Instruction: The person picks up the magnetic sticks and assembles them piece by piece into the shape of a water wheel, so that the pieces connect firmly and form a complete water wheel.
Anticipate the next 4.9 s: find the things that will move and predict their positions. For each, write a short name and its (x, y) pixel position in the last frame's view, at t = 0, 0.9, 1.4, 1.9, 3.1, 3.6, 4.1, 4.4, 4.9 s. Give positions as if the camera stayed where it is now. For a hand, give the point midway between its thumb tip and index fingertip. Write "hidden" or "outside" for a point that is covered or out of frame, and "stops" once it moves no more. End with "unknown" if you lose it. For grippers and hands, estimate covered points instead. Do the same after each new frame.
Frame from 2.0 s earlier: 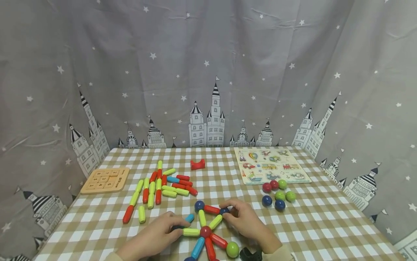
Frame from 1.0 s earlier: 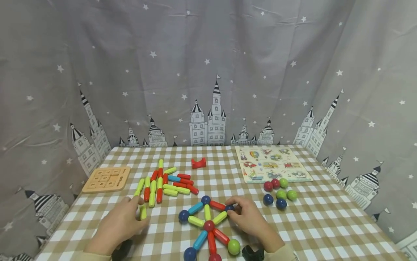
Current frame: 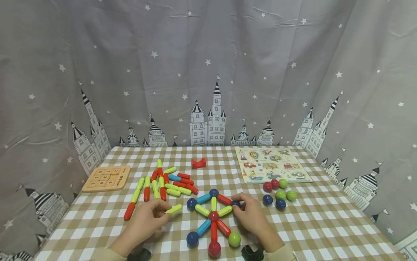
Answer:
yellow-green magnetic stick: (174, 210) (189, 215) (189, 213) (205, 201) stops
red magnetic stick: (192, 189) (192, 189) (192, 189) (192, 189) (192, 189) (191, 187) (184, 190) (186, 187) (181, 216)
left hand: (164, 212) (188, 225) (186, 225) (179, 214) (178, 201) (180, 195) (176, 189) (178, 190) (177, 214)
right hand: (224, 202) (224, 202) (223, 202) (225, 206) (227, 214) stops

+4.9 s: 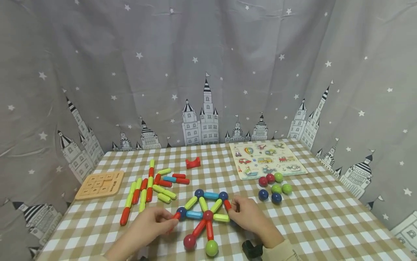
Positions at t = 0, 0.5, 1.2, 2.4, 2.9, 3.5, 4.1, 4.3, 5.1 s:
blue magnetic stick: (211, 196) (211, 196) (211, 196) (222, 203) (223, 204) (222, 206) (230, 223) (227, 232) (227, 232)
yellow-green magnetic stick: (191, 203) (191, 203) (191, 203) (191, 203) (191, 203) (191, 203) (217, 201) (222, 202) (224, 203)
red magnetic stick: (175, 218) (178, 221) (179, 229) (203, 199) stops
yellow-green magnetic stick: (142, 207) (142, 207) (142, 207) (153, 212) (175, 237) (177, 230) (184, 211) stops
yellow-green magnetic stick: (164, 198) (164, 198) (164, 198) (164, 198) (164, 198) (164, 198) (164, 198) (162, 197) (175, 225)
left hand: (171, 216) (174, 219) (183, 234) (150, 216) (172, 229) (182, 225) (177, 222) (166, 207) (169, 228)
right hand: (223, 211) (226, 208) (219, 200) (223, 208) (224, 208) (224, 211) (228, 211) (226, 202) (225, 204)

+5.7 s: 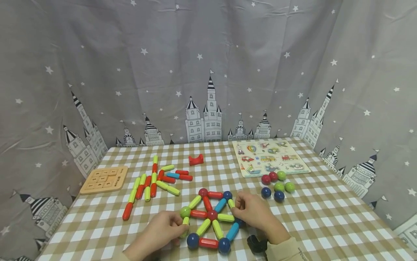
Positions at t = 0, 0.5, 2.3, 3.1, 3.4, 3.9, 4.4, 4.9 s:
yellow-green magnetic stick: (186, 223) (188, 225) (187, 238) stops
yellow-green magnetic stick: (147, 194) (147, 194) hidden (152, 203) (172, 204) (178, 213) (207, 212) (210, 210)

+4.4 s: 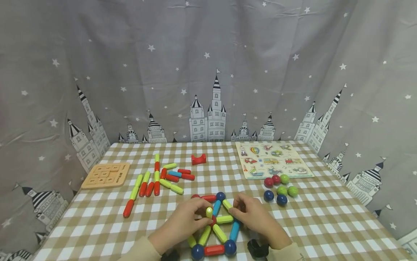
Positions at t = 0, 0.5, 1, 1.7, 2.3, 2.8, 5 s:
dark blue magnetic ball: (268, 196) (268, 196) (268, 196) (266, 194) (216, 200) (213, 205) (213, 205)
left hand: (205, 215) (209, 214) (189, 213) (179, 222) (178, 222) (148, 204) unknown

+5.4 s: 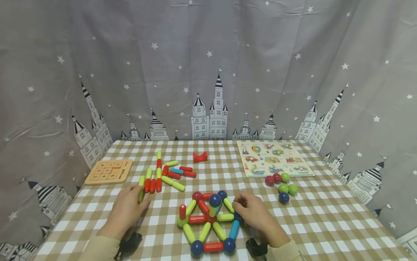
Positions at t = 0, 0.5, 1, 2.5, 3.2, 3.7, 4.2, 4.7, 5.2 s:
yellow-green magnetic stick: (141, 194) (139, 196) (178, 195) (207, 188) stops
dark blue magnetic ball: (283, 198) (283, 198) (283, 198) (283, 198) (283, 198) (277, 192) (271, 186) (206, 174) (208, 176)
left hand: (139, 192) (134, 195) (171, 193) (190, 248) (180, 223) (177, 209) (190, 224) stops
right hand: (225, 203) (224, 204) (225, 203) (239, 178) (231, 185) (266, 185) (254, 183) (197, 168) (212, 167)

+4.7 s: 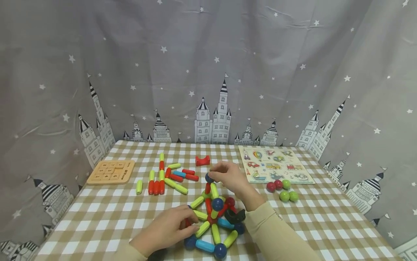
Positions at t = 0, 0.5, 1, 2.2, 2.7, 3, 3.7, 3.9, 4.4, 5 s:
red magnetic stick: (162, 187) (162, 187) (162, 187) (162, 187) (162, 187) (162, 187) (165, 189) (166, 191) (170, 193) (175, 195)
left hand: (191, 225) (192, 225) (214, 242) (216, 249) (193, 243) (188, 237) (162, 190) (163, 190) (162, 190) (173, 194)
right hand: (202, 171) (216, 171) (242, 181) (228, 178) (226, 186) stops

